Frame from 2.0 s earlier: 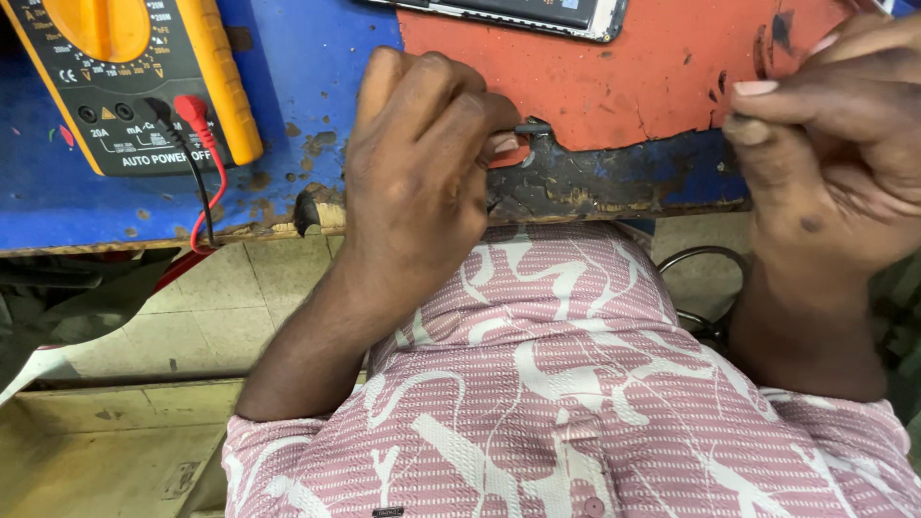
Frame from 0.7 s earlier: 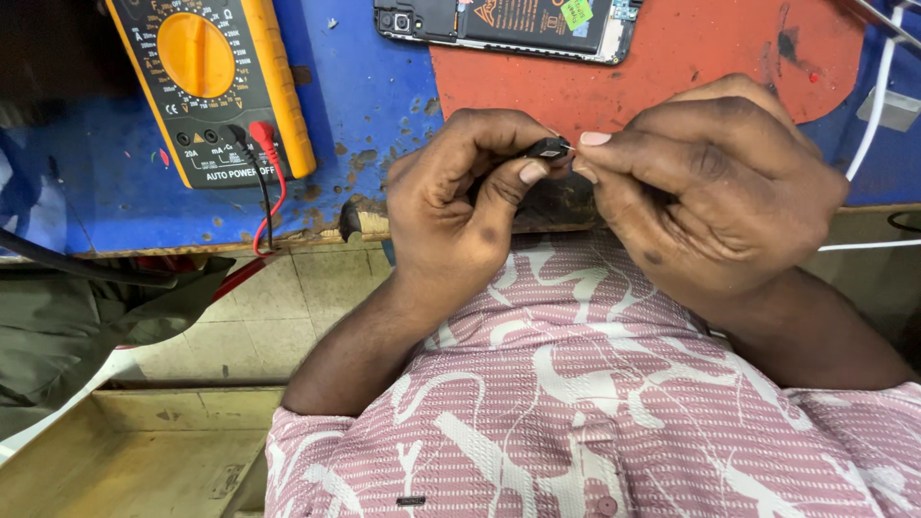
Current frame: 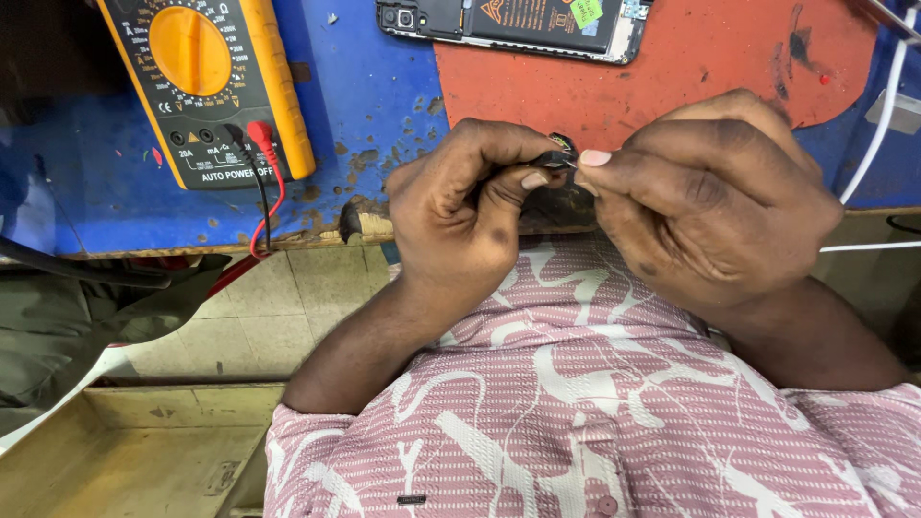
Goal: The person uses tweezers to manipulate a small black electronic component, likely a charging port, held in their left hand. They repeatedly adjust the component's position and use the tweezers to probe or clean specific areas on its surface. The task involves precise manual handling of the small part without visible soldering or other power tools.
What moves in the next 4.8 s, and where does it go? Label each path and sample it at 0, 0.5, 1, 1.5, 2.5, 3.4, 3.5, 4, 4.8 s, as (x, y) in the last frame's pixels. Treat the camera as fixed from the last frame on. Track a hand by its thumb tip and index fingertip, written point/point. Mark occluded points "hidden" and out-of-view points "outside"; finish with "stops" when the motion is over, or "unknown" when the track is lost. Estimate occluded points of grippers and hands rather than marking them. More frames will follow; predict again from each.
small black phone component: (553, 160) (553, 162) (552, 176) (554, 176) (556, 184) (557, 187) (557, 180) (564, 170) (560, 186)
small silver cutter blade: (571, 164) (568, 165) (566, 179) (569, 180) (569, 188) (575, 187) (577, 181) (579, 174) (571, 192)
left hand: (542, 157)/(540, 152) (538, 154)/(539, 157) (517, 164)/(534, 171) (524, 161)/(537, 171) (506, 176)/(539, 173) (517, 174)/(548, 174) (530, 168)/(545, 164) (543, 164)/(534, 157) (514, 169)/(552, 143)
right hand: (597, 175)/(595, 160) (590, 171)/(585, 162) (592, 191)/(593, 168) (597, 183)/(600, 163) (595, 201)/(593, 172) (610, 192)/(599, 168) (606, 189)/(601, 164) (605, 179)/(607, 154) (594, 191)/(595, 169)

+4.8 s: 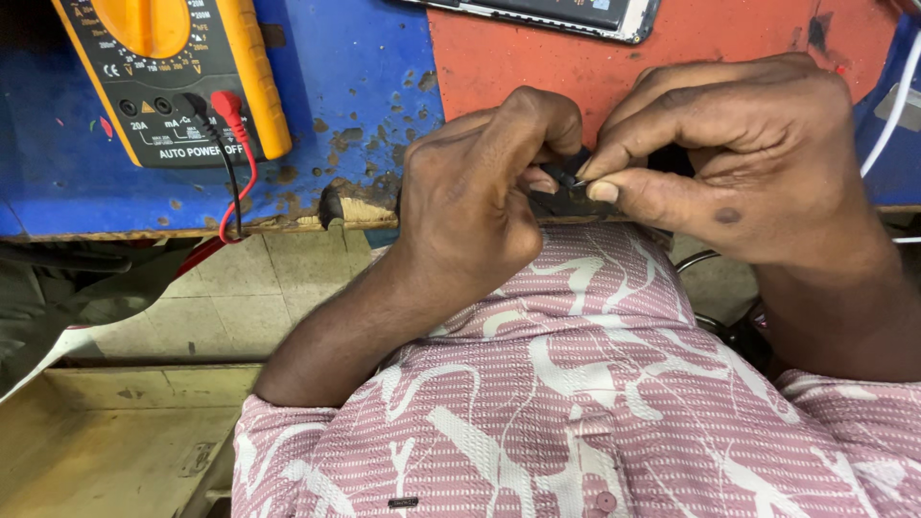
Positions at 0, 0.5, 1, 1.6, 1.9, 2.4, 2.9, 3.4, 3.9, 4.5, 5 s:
small black phone component: (567, 176) (569, 181) (580, 189) (581, 186) (578, 175) (575, 176) (564, 161) (547, 175) (545, 186) (546, 185) (555, 185)
metal tweezers: outside outside outside outside outside outside outside (890, 108) (829, 200) (744, 306) (786, 140)
small silver cutter blade: (580, 183) (583, 189) (599, 189) (605, 180) (615, 168) (614, 169) (682, 122) (751, 73) stops
left hand: (517, 155)/(563, 129) (522, 157)/(554, 137) (513, 182)/(553, 179) (507, 190)/(559, 169) (503, 182)/(553, 162) (501, 179)/(557, 164) (481, 166)/(543, 151) (476, 177)/(527, 166) (480, 183)/(524, 175) (486, 178)/(529, 172) (484, 187)/(543, 174)
right hand: (604, 182)/(607, 158) (604, 187)/(607, 163) (616, 188)/(618, 167) (619, 186)/(616, 164) (621, 179)/(620, 160) (617, 178)/(616, 155) (776, 44)/(775, 36) (826, 65)/(858, 39) (683, 224)/(719, 184) (579, 248)/(633, 219) (635, 182)/(678, 141)

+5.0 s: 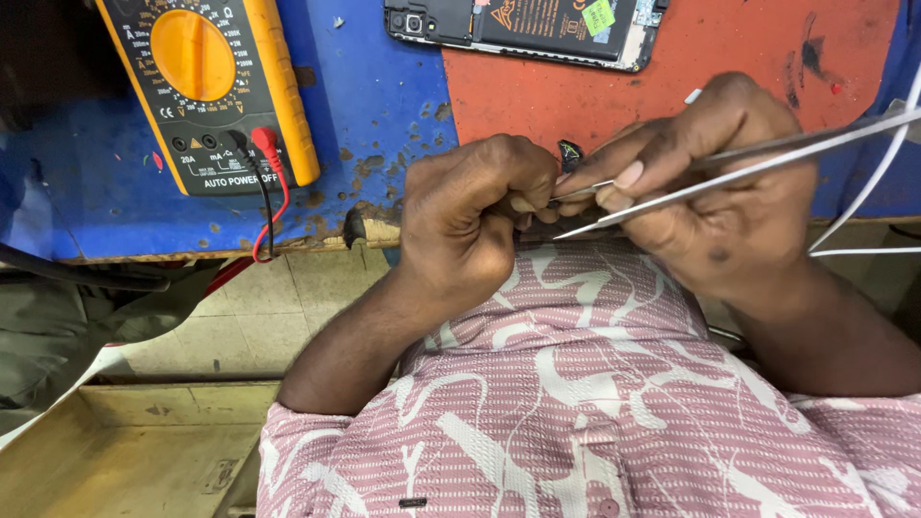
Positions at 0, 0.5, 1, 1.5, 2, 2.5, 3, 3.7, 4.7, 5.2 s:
small black phone component: (551, 203) (550, 202) (553, 194) (550, 189) (547, 182) (548, 185) (549, 184) (550, 177) (563, 211) (565, 209)
metal tweezers: (748, 161) (746, 125) (749, 142) (750, 139) (774, 163) (748, 259) (727, 277) (649, 307) (749, 269) (755, 265)
left hand: (486, 205)/(538, 192) (484, 200)/(537, 185) (493, 186)/(537, 182) (499, 175)/(532, 181) (497, 170)/(530, 174) (490, 192)/(528, 176) (491, 195)/(532, 177) (485, 200)/(530, 165) (513, 216)/(529, 196) (529, 189)/(531, 197)
right hand: (621, 199)/(661, 161) (625, 182)/(649, 152) (620, 174)/(655, 147) (620, 170)/(658, 145) (667, 180)/(707, 137) (603, 216)/(643, 195) (591, 233)/(626, 210) (559, 235)/(582, 226) (618, 257)/(643, 233) (631, 256)/(652, 230)

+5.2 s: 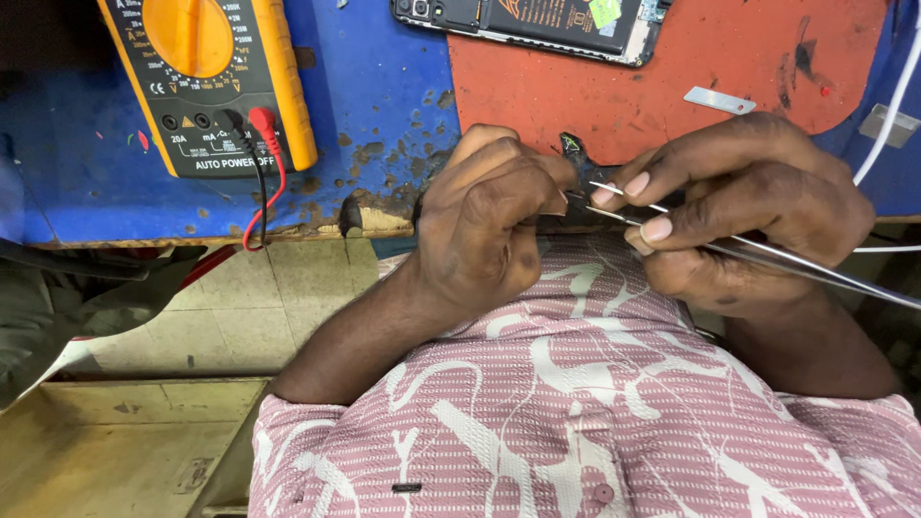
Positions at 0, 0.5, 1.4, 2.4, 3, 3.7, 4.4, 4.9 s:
small black phone component: (571, 199) (570, 193) (554, 163) (556, 176) (549, 136) (542, 152) stops
metal tweezers: (763, 253) (761, 264) (712, 281) (720, 274) (788, 146) (736, 195) (726, 203) (725, 202)
left hand: (533, 180)/(541, 184) (523, 203)/(548, 187) (531, 167)/(477, 122) (563, 187)/(531, 163) (527, 139)/(538, 128) (504, 142)/(513, 139) (499, 148)/(511, 149) (499, 148)/(511, 142)
right hand: (635, 247)/(659, 220) (614, 230)/(645, 214) (619, 234)/(658, 223) (623, 231)/(668, 224) (679, 150)/(730, 121) (634, 185)/(664, 163) (627, 186)/(651, 180) (640, 196)/(650, 177)

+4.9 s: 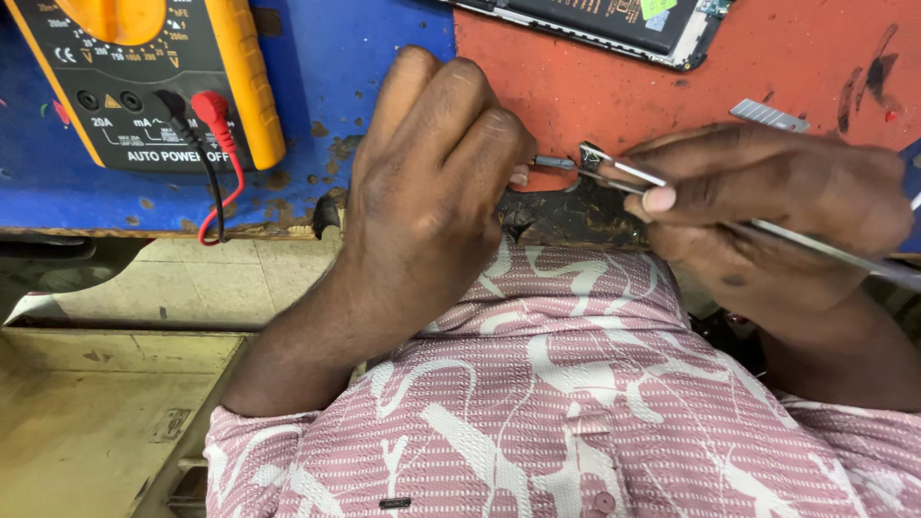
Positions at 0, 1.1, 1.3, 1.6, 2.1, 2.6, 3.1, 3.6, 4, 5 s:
small black phone component: (551, 163) (547, 153) (543, 152) (552, 149) (549, 152) (550, 151) (548, 150) (546, 151) (542, 148) (539, 147)
metal tweezers: (748, 226) (696, 163) (624, 162) (696, 164) (650, 169) (652, 166) (642, 156) (638, 153) (617, 156) (601, 161)
left hand: (498, 151)/(514, 149) (495, 143)/(501, 145) (498, 140)/(501, 142) (496, 140)/(500, 148) (505, 138)/(505, 146) (504, 144)/(508, 148) (528, 154)/(509, 146) (504, 148)/(506, 141) (505, 142)/(504, 147) (496, 137)/(499, 147)
right hand: (651, 209)/(667, 192) (713, 189)/(710, 154) (685, 211)/(699, 181) (692, 189)/(718, 160) (647, 190)/(678, 165) (654, 191)/(683, 167) (652, 195)/(671, 168) (645, 177)/(666, 155) (623, 185)/(655, 167) (624, 179)/(639, 147)

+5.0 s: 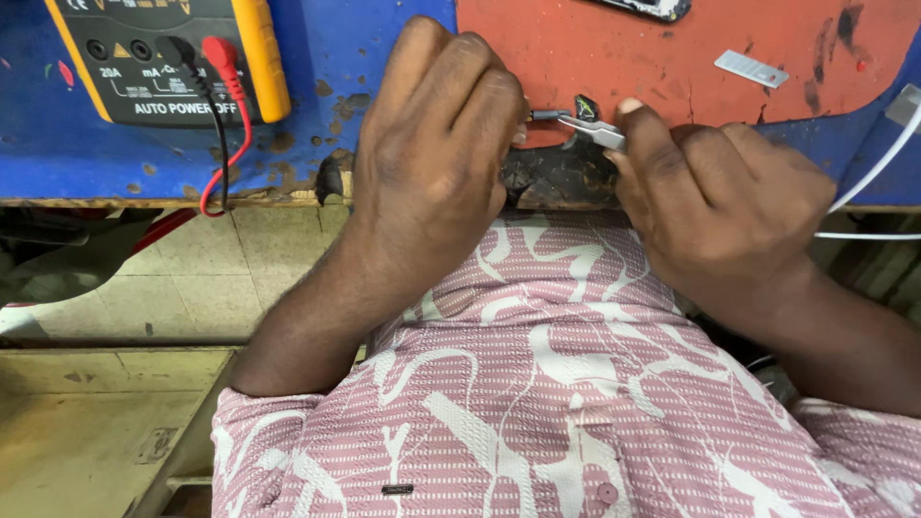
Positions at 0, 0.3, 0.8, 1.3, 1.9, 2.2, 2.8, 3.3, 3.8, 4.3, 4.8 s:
small black phone component: (545, 115) (541, 111) (545, 114) (535, 118) (536, 117) (538, 111) (531, 115) (551, 108) (589, 111) (583, 107) (554, 99)
metal tweezers: (603, 134) (609, 121) (629, 118) (592, 132) (590, 130) (603, 117) (578, 126) (645, 119) (891, 159) outside (734, 99)
left hand: (503, 107)/(508, 113) (502, 105)/(504, 110) (498, 107)/(508, 110) (495, 103)/(500, 114) (493, 103)/(500, 113) (494, 111)/(500, 107) (488, 102)/(496, 107) (493, 111)/(512, 104) (565, 113)/(583, 71) (568, 113)/(589, 81) (551, 126)/(527, 55)
right hand: (625, 152)/(640, 118) (627, 161)/(642, 120) (634, 138)/(637, 95) (608, 157)/(616, 122) (608, 156)/(612, 120) (617, 140)/(623, 99) (610, 139)/(605, 111) (663, 130)/(677, 106) outside outside (617, 164)/(689, 130)

